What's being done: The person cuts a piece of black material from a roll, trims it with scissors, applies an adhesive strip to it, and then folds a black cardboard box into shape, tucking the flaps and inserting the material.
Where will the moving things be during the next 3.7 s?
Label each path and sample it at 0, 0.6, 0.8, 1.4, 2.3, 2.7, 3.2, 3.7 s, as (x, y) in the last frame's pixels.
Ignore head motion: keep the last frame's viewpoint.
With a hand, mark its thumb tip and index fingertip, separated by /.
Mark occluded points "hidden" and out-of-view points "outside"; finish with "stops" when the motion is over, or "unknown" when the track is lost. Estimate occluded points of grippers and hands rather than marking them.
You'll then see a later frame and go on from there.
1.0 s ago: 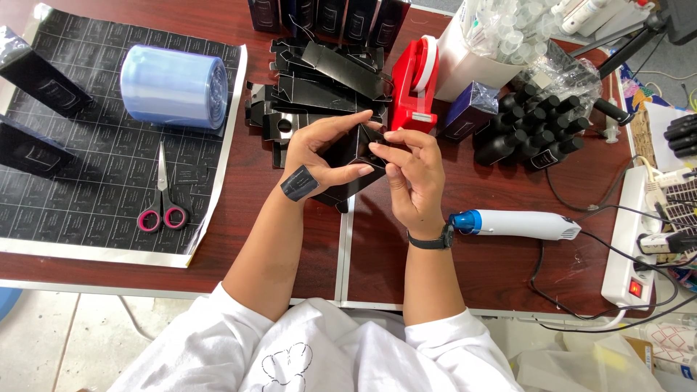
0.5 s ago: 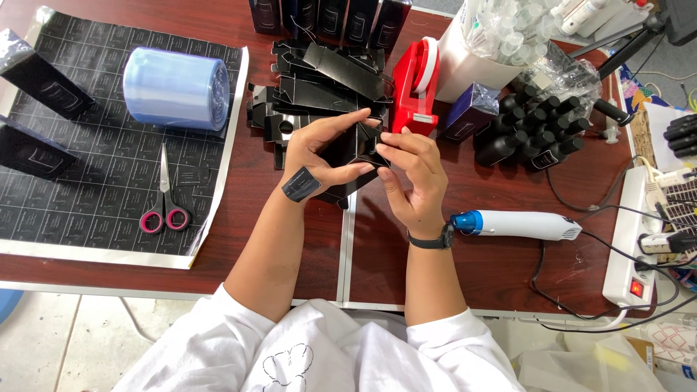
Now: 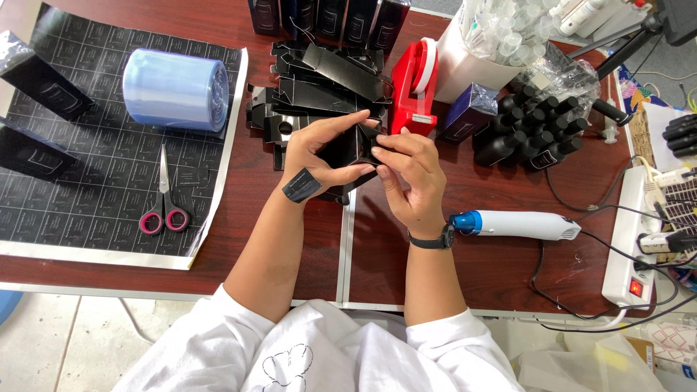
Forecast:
black cardboard box with window: (351, 159) (353, 156) (354, 157) (361, 142) (375, 125) (379, 129) (366, 133) (368, 144)
left hand: (379, 168)/(366, 110) (373, 161)/(364, 104) (371, 158)/(367, 105) (327, 152)/(349, 91) (354, 173)/(358, 97) (359, 155)/(356, 97) (350, 119)/(349, 106) (359, 131)/(359, 117)
right hand: (377, 165)/(371, 149) (377, 168)/(384, 134) (376, 171)/(383, 131) (356, 165)/(381, 120) (390, 151)/(441, 99) (383, 147)/(397, 118) (369, 153)/(387, 124) (379, 147)/(389, 129)

